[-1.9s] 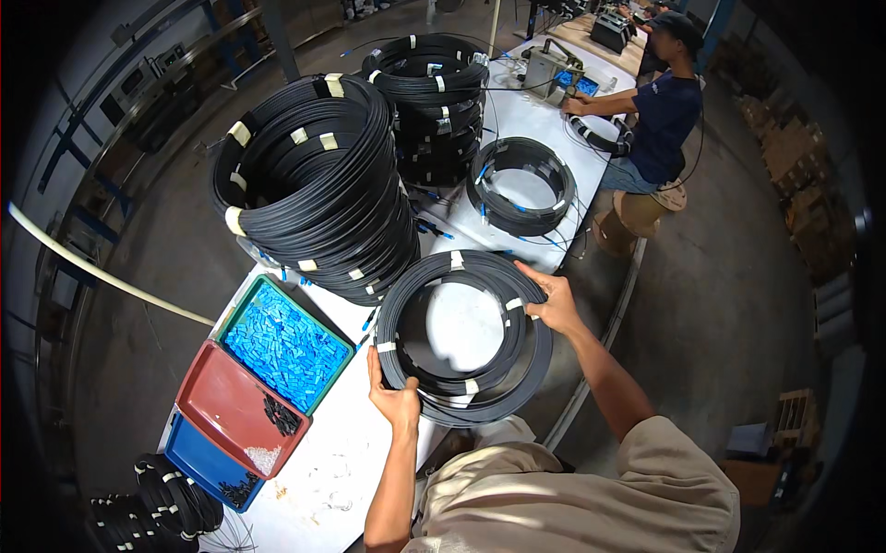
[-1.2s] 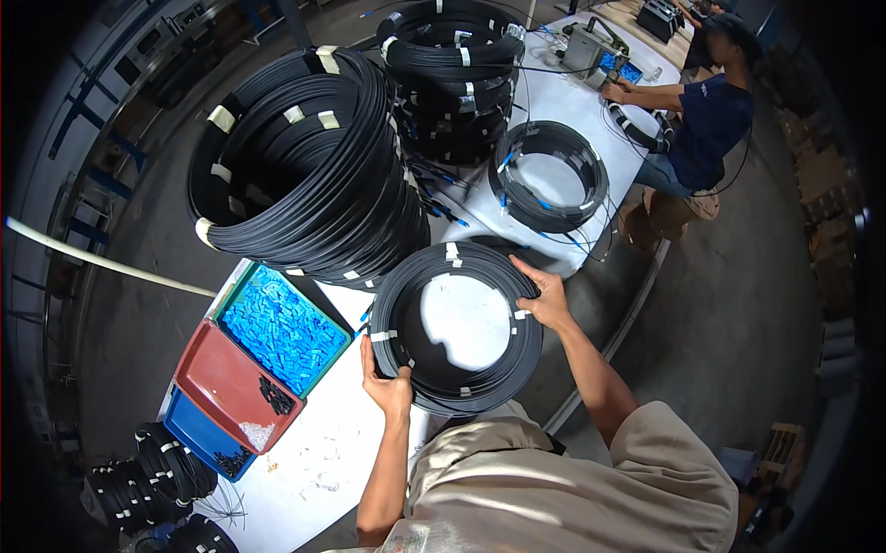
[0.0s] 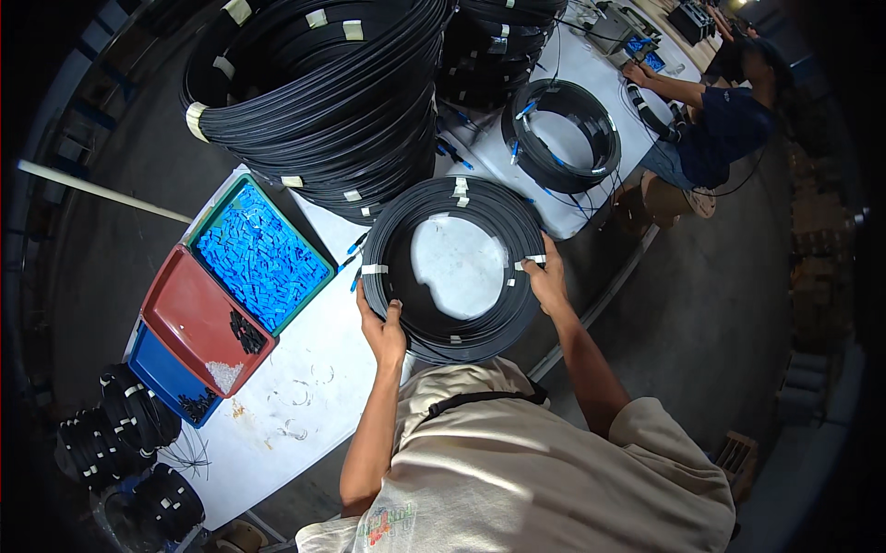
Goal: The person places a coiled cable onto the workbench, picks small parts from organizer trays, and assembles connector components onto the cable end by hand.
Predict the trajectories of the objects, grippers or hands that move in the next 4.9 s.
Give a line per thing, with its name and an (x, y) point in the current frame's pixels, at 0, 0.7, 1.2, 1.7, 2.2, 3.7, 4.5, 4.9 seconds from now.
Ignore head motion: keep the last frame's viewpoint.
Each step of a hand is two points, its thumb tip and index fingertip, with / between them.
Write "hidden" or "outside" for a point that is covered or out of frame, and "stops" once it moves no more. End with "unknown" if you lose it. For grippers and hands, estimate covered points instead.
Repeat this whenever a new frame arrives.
black taped cable coil with bare ends: (133, 408) (133, 408) (133, 408) (133, 408) (133, 408) (133, 404) (186, 457) (280, 454)
left hand: (395, 302)/(359, 279) (389, 289)/(358, 268) (371, 269)/(366, 250) (375, 268)/(375, 248) (318, 320)/(310, 297) (141, 425)/(153, 446) (222, 494)/(199, 495) (276, 489)/(241, 474)
right hand: (523, 263)/(538, 232) (518, 254)/(534, 219) (528, 239)/(538, 206) (528, 238)/(533, 210) (540, 210)/(555, 182) (127, 368)/(112, 327) (169, 427)/(166, 396) (316, 435)/(318, 431)

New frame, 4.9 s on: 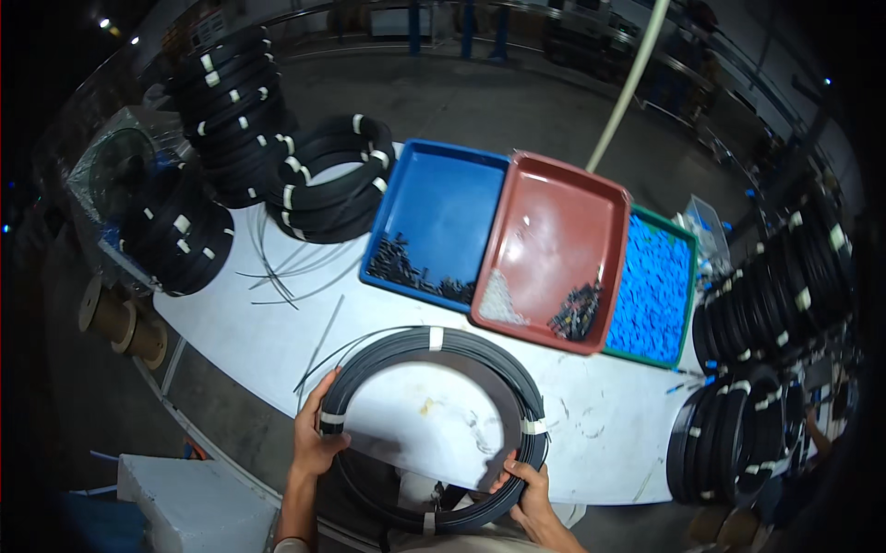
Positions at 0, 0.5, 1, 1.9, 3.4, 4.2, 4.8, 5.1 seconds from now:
black taped cable coil with bare ends: (433, 429) (477, 452) (485, 446) (483, 438) (483, 444) (478, 449) (490, 439) (493, 437)
left hand: (347, 440)/(332, 371) (403, 411)/(434, 357) (422, 405)/(459, 365) (341, 416)/(319, 408) (407, 412)/(401, 392) (434, 399)/(451, 361) (534, 372)/(555, 371) (546, 381)/(568, 383)
right hand: (508, 462)/(507, 459) (525, 498)/(513, 499) (525, 501)/(507, 498) (536, 336)/(542, 344) (488, 304)/(482, 292) (458, 264)/(462, 250) (550, 255)/(554, 249) (607, 320)/(608, 315)

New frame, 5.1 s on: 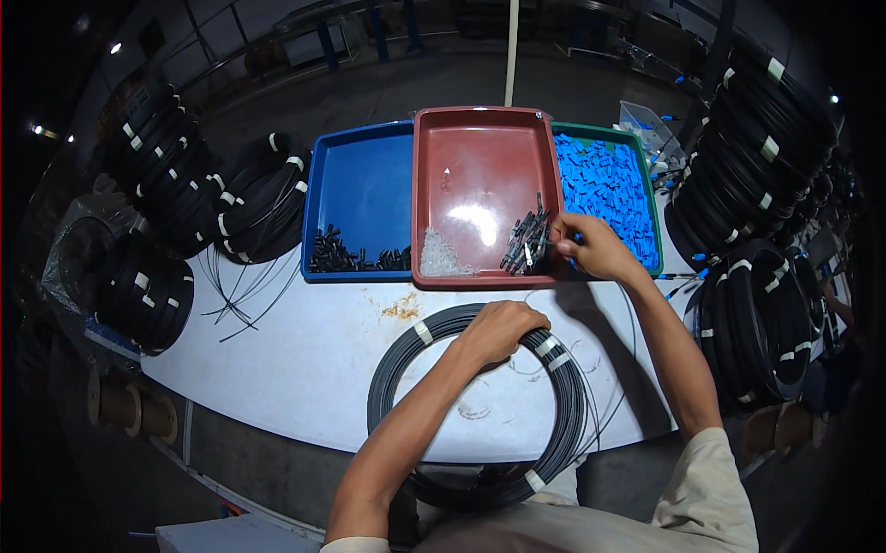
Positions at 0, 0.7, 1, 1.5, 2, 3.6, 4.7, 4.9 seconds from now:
left hand: (518, 331)/(543, 326) (517, 359)/(532, 330) (428, 396)/(395, 342) (353, 312)/(351, 292) (307, 246)/(322, 227) (326, 243)/(337, 233) stops
right hand: (559, 246)/(557, 239) (529, 278)/(527, 276) (516, 285)/(516, 283) (497, 297)/(500, 297) stops

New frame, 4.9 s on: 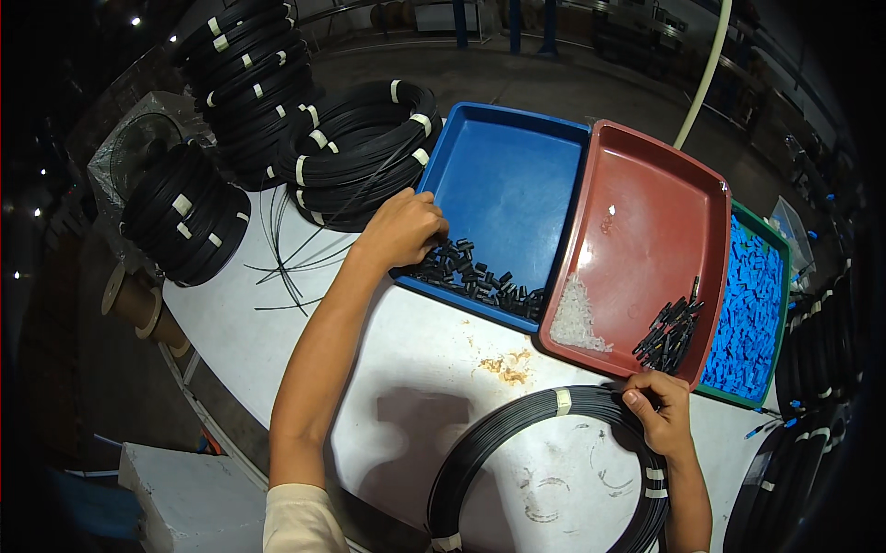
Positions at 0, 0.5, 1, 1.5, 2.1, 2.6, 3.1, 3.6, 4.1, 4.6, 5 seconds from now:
black taped cable coil with bare ends: (547, 491) (552, 497) (553, 496) (553, 483) (550, 481) (550, 479) (550, 478) (551, 480) (549, 480) (555, 493) (581, 502)
small black connector boot: hidden (499, 275) (605, 373) (639, 394) (636, 395) (637, 395) (636, 394) (637, 394) (634, 395) hidden hidden
small black connector boot: hidden hidden hidden hidden hidden hidden hidden hidden (441, 234) (555, 351) (620, 360)
left hand: (432, 243)/(442, 234) (495, 275)/(491, 240) (602, 383)/(604, 369) (512, 308)/(509, 289) (410, 220)/(423, 213) (419, 229)/(429, 221) (421, 239)/(435, 228) (431, 250)/(440, 235) (439, 249)/(440, 237) (557, 357)/(551, 342) (618, 365)/(619, 349)
right hand: (626, 394)/(629, 393) (625, 381)/(623, 379) (632, 389)/(632, 385) (639, 400)/(642, 400) (643, 401)/(647, 401) (643, 400)/(647, 400) (643, 401)/(646, 400) (642, 400)/(646, 400) (642, 398)/(645, 399) (627, 390)/(633, 386) (663, 380)/(664, 379)

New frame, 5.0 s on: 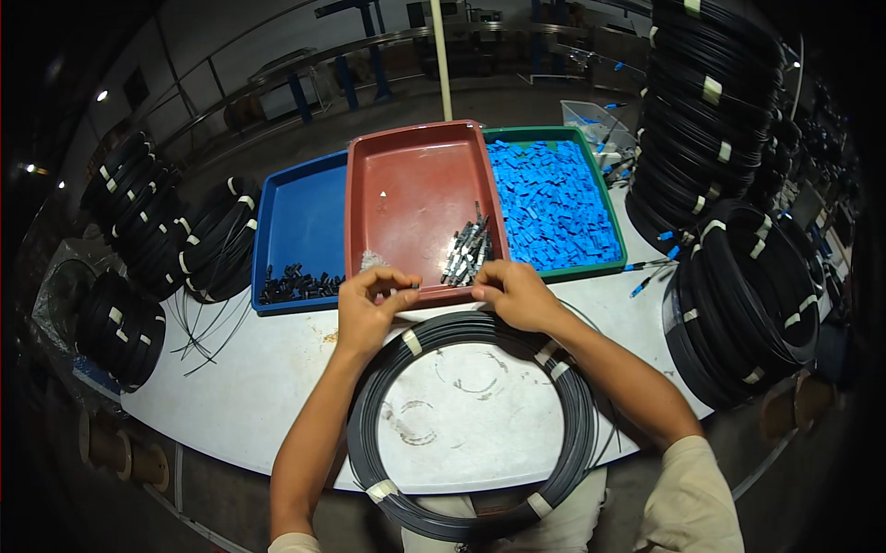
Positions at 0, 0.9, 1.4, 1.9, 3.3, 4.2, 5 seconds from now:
black taped cable coil with bare ends: (472, 426) (467, 411) (469, 411) (471, 415) (472, 416) (467, 399) (471, 423)
small black connector boot: (414, 289) (443, 305) (450, 311) (462, 319) hidden hidden hidden
slim black connector body: hidden hidden hidden hidden hidden (420, 251) (448, 321)
left hand: (415, 294)/(406, 281) (442, 314)/(438, 299) (446, 320)/(445, 305) (453, 330)/(456, 313) (415, 266)/(420, 255) (424, 264)/(426, 247) (442, 330)/(440, 320)
right hand: (474, 289)/(479, 289) (478, 305)/(481, 303) (477, 308)/(480, 305) (471, 321)/(473, 315) (467, 327)/(464, 320) (472, 324)/(466, 314) (467, 337)/(459, 324)

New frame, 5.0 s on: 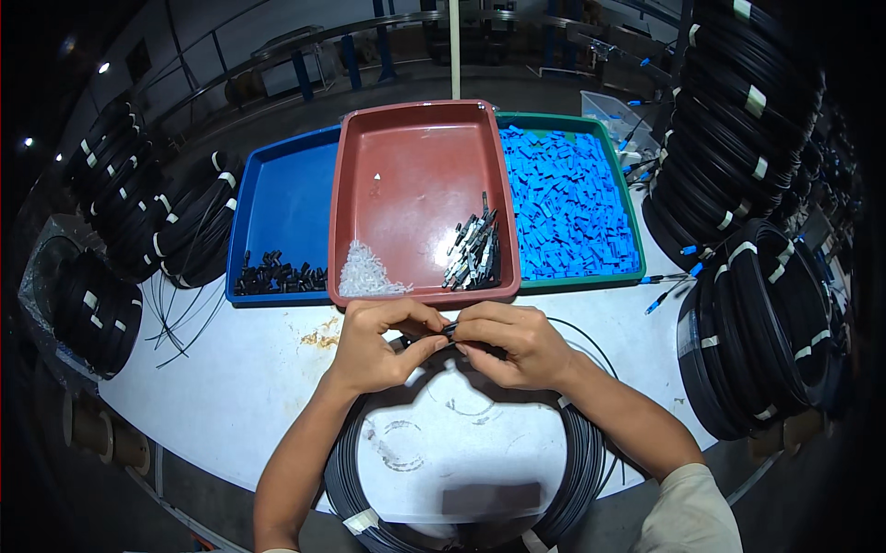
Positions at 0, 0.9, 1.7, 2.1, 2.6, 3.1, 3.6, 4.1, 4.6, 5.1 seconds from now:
slim black connector body: (446, 330) (432, 324) (426, 319) (431, 320) (434, 320) (440, 322) (445, 336) stops
left hand: (437, 340)/(435, 329) (430, 326)/(437, 304) (428, 331)/(424, 308) (426, 330)/(426, 313) (427, 328)/(429, 315) (430, 332)/(434, 318) (434, 343)/(437, 326) (434, 347)/(432, 335) (433, 340)/(429, 323) (434, 346)/(432, 333)
right hand: (466, 351)/(459, 336) (469, 354)/(460, 343) (470, 331)/(466, 320) (470, 333)/(465, 320) (468, 336)/(466, 324) (462, 339)/(468, 329) (462, 343)/(467, 336) (457, 350)/(460, 333) (470, 339)/(462, 321) (465, 346)/(460, 330)

